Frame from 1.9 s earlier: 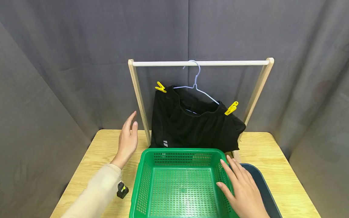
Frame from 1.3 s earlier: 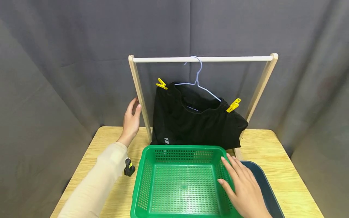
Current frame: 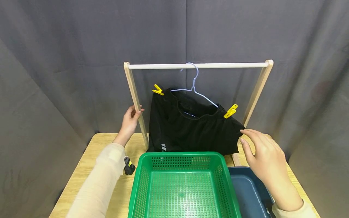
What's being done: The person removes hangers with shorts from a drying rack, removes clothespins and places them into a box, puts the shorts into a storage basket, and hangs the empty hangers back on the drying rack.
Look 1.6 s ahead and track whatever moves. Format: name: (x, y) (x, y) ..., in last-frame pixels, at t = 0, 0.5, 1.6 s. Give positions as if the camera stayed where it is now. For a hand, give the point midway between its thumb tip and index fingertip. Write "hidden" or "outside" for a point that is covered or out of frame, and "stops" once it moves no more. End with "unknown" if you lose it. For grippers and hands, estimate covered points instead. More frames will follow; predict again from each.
right hand: (238, 134) (234, 120) (230, 118)

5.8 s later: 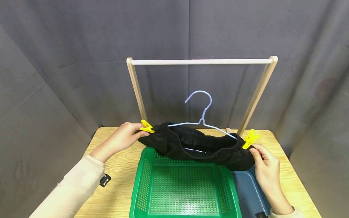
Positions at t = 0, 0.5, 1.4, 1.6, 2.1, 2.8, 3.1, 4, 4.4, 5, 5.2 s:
light blue wire hanger: (202, 122) (194, 122) (190, 126) (190, 126) (190, 128) (190, 127) (189, 127) (189, 127) (187, 128) (189, 130) (189, 131)
yellow clothespin: (251, 139) (241, 139) (232, 143) (231, 143) (230, 145) (231, 143) (232, 142) (237, 137) (244, 137) (248, 140) (249, 142)
yellow clothespin: (147, 127) (143, 129) (139, 130) (139, 131) (139, 132) (138, 132) (138, 133) (138, 135) stops
left hand: (150, 134) (146, 135) (141, 135) (141, 135) (141, 136) (140, 137) stops
right hand: (246, 144) (238, 146) (236, 136) (231, 136) (229, 141) (230, 139) (231, 138) (239, 131) (246, 132) (249, 136) (249, 138)

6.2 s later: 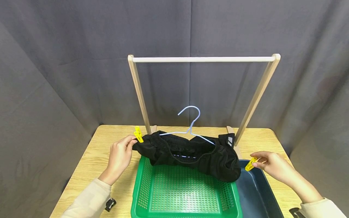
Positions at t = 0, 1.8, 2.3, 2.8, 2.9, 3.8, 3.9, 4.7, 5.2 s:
black shorts: (189, 154) (189, 157) (189, 156) (189, 156) (189, 156) (189, 156) (188, 156) (185, 152) (186, 146)
yellow clothespin: (252, 163) hidden hidden (247, 190) stops

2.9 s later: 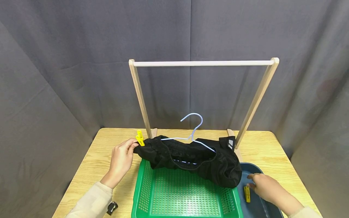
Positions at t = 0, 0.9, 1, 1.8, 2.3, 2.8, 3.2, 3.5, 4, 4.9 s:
black shorts: (190, 159) (190, 159) (189, 159) (185, 155) (187, 148) (202, 154) (205, 149) (207, 148) stops
right hand: (243, 179) (238, 161) (233, 160) (188, 163) (168, 163) (156, 148) (147, 136) (142, 136) stops

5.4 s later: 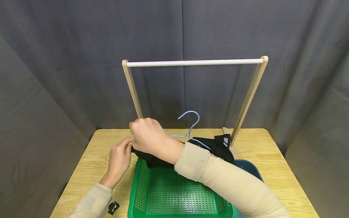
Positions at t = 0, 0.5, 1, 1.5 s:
black shorts: (203, 145) (198, 147) (196, 148) (172, 153)
yellow clothespin: hidden (140, 140) (154, 142) (176, 152)
right hand: (141, 135) (144, 137) (152, 139) (174, 151)

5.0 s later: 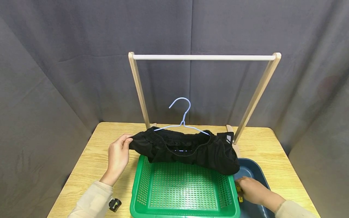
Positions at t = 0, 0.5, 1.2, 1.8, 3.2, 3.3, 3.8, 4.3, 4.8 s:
right hand: (233, 188) (232, 188) (235, 186) (236, 181) (221, 140) (220, 137) (214, 132) (210, 133) (213, 131)

